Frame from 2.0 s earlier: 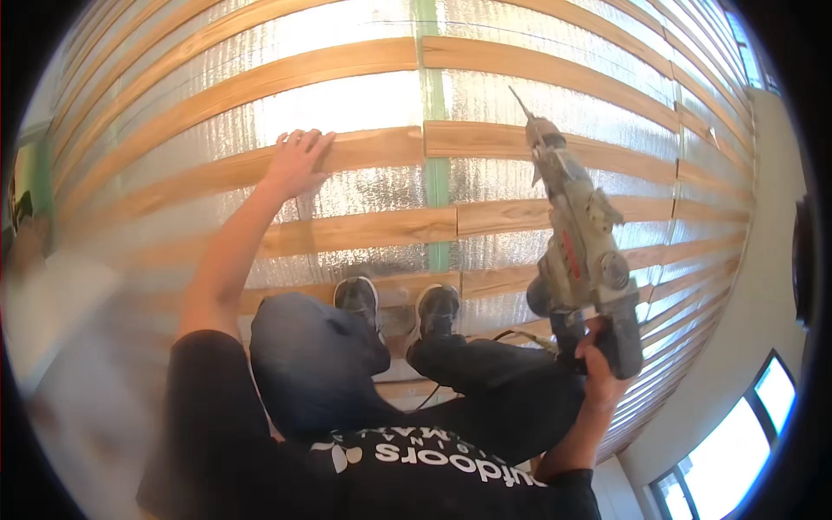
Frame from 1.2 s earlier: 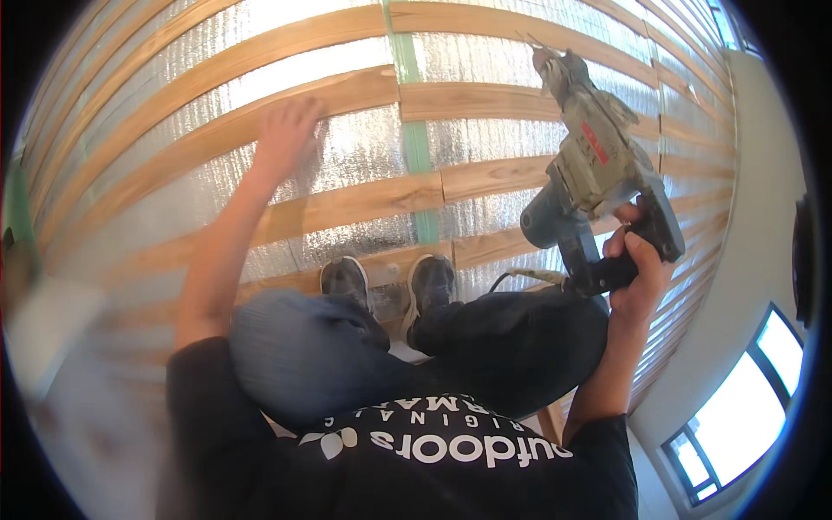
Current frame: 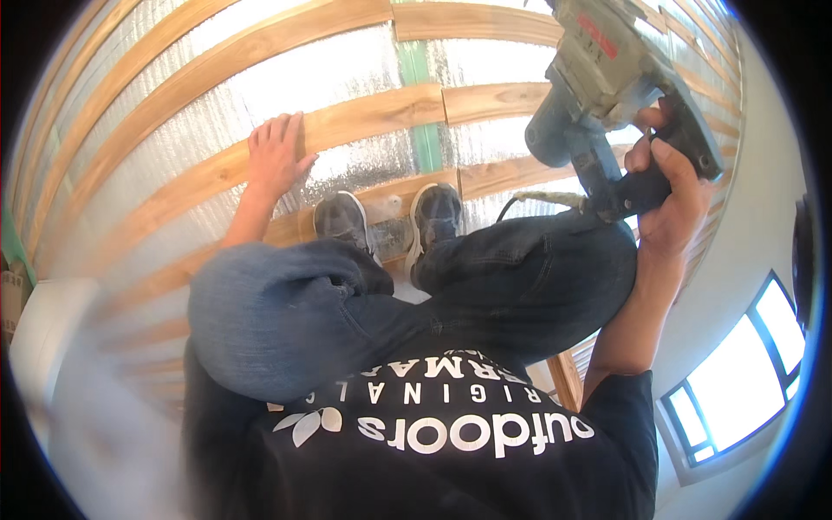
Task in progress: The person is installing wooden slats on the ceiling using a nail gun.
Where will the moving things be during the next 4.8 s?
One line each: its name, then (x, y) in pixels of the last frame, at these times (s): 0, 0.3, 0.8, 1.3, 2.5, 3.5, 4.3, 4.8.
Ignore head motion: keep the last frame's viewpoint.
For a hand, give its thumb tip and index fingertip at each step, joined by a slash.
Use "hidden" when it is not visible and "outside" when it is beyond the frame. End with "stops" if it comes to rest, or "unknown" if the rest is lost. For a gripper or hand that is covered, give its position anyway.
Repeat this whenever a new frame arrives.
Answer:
gray corded rotary hammer drill: (606, 74) (605, 78) (605, 75) (605, 74) (606, 59) (656, 117) (647, 115) (621, 86)
left hand: (310, 155)/(298, 113) (313, 148)/(298, 104) (319, 45)/(322, 5) (340, 50)/(349, 27) (310, 61)/(312, 26) (425, 46)/(437, 14) (401, 28)/outside (291, 76)/(284, 34)
right hand: (662, 145)/(658, 97) (653, 151)/(651, 104) (649, 150)/(646, 105) (654, 149)/(652, 120) (617, 113)/(609, 90) (657, 176)/(656, 155) (662, 178)/(661, 150) (656, 159)/(653, 119)

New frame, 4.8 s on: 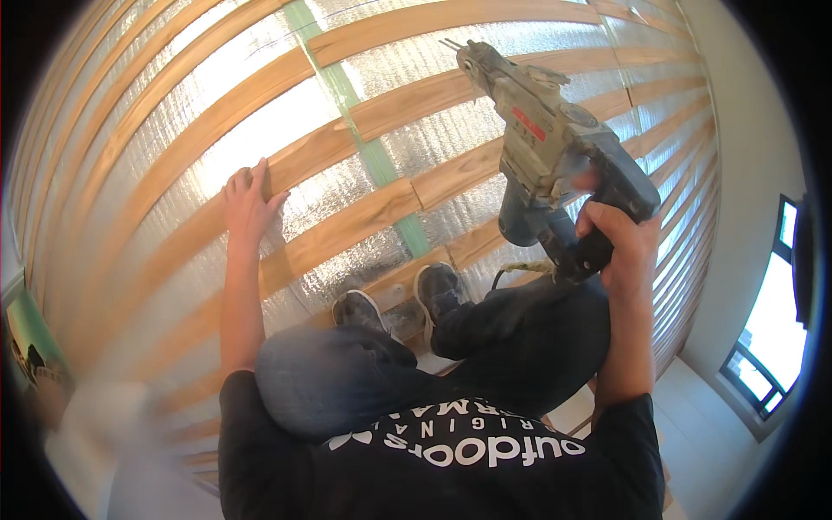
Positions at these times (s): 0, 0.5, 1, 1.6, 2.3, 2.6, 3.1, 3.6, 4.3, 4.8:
gray corded rotary hammer drill: (549, 146) (530, 144) (521, 147) (525, 118) (511, 125) (522, 104) (529, 135) (556, 145) (531, 142) (509, 138)
left hand: (282, 195)/(264, 159) (290, 188)/(271, 154) (289, 183)/(270, 150) (328, 253)/(303, 227) (317, 220)/(312, 214) (311, 226)/(307, 220) (300, 254)/(297, 244) (304, 270)/(291, 240) stops
right hand: (595, 208)/(590, 161) (579, 206)/(572, 158) (576, 207)/(569, 157) (586, 160)/(571, 140) (570, 136)/(559, 132) (576, 120)/(565, 122) (576, 164)/(570, 134) (590, 181)/(584, 149) (572, 170)/(564, 136) (555, 161)/(547, 130)

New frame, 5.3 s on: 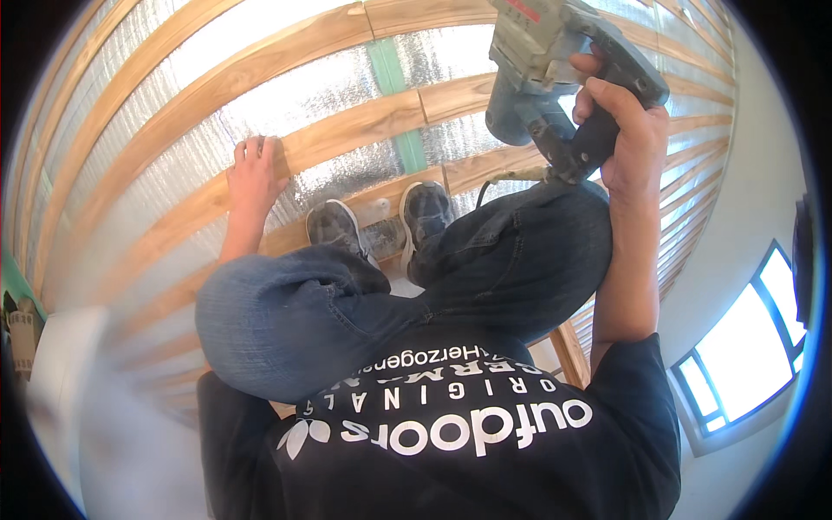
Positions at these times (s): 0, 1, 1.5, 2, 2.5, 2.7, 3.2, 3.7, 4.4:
gray corded rotary hammer drill: (543, 48) (536, 40) (535, 35) (536, 25) (513, 29) (528, 36) (599, 171) (557, 364) (393, 218)
left hand: (281, 179)/(272, 140) (257, 188)/(246, 147) (194, 190)/(165, 199) (177, 207)/(160, 234) (179, 212)/(168, 234) (175, 209)/(162, 227) (278, 389)/(251, 356) (369, 470)/(340, 437) (341, 425)/(337, 402)
right hand: (595, 81)/(588, 49) (591, 83)/(587, 50) (592, 87)/(589, 57) (598, 63)/(585, 40) (580, 85)/(573, 50) (579, 96)/(570, 59) (609, 269)/(602, 235) (556, 445)/(560, 392) (416, 345)/(439, 300)

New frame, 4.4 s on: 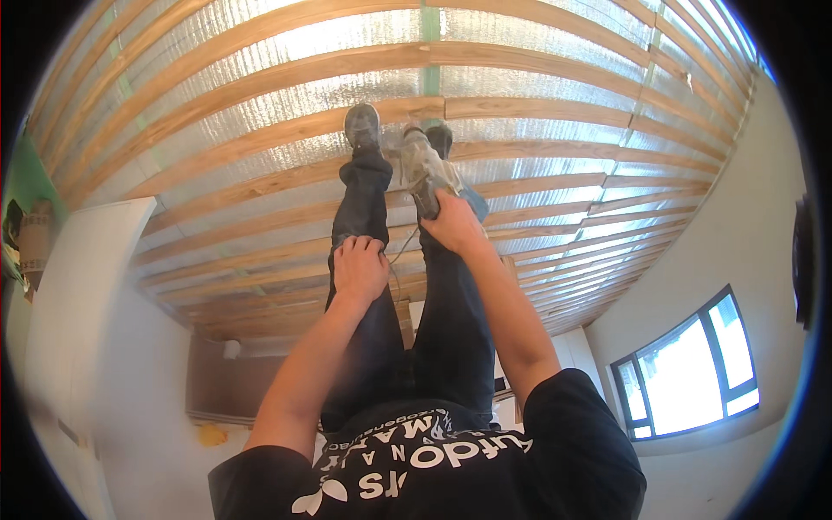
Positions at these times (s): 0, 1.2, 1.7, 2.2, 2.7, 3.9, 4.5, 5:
left hand: (380, 256)/(379, 246) (402, 247)/(403, 238) (403, 244)/(403, 236) (401, 245)/(400, 236) stops
right hand: (425, 219)/(436, 205) (424, 206)/(433, 198) stops

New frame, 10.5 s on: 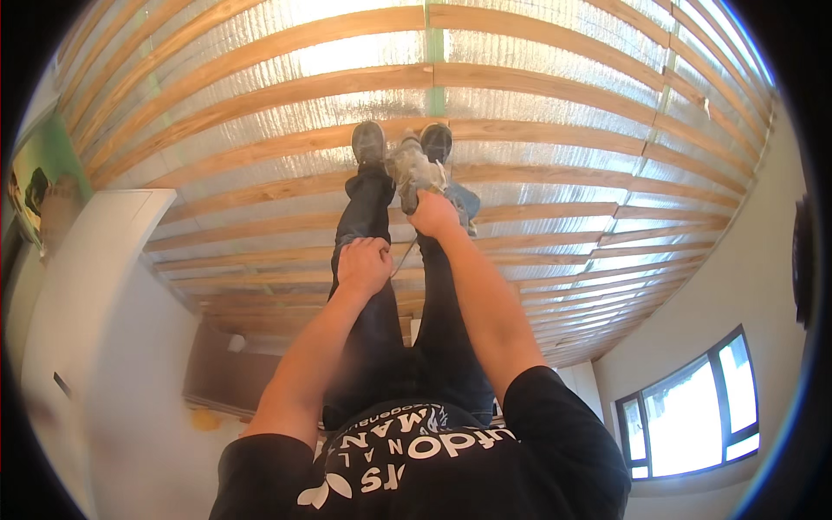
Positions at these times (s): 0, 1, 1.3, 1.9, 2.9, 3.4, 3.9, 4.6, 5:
gray corded rotary hammer drill: (420, 173) (433, 190) (474, 199) (490, 190) (394, 111) (395, 108) (393, 104) stops
left hand: (382, 255)/(382, 254) (385, 259)/(388, 252) (365, 264)/(365, 252) (363, 223)/(367, 212) (353, 212)/(355, 207) (360, 207)/(365, 205) (363, 199)/(368, 196) stops
right hand: (409, 216)/(418, 204) (442, 238)/(452, 218) (473, 246)/(484, 228) (488, 240)/(500, 221) (383, 165)/(400, 151) (380, 156)/(398, 146) unknown

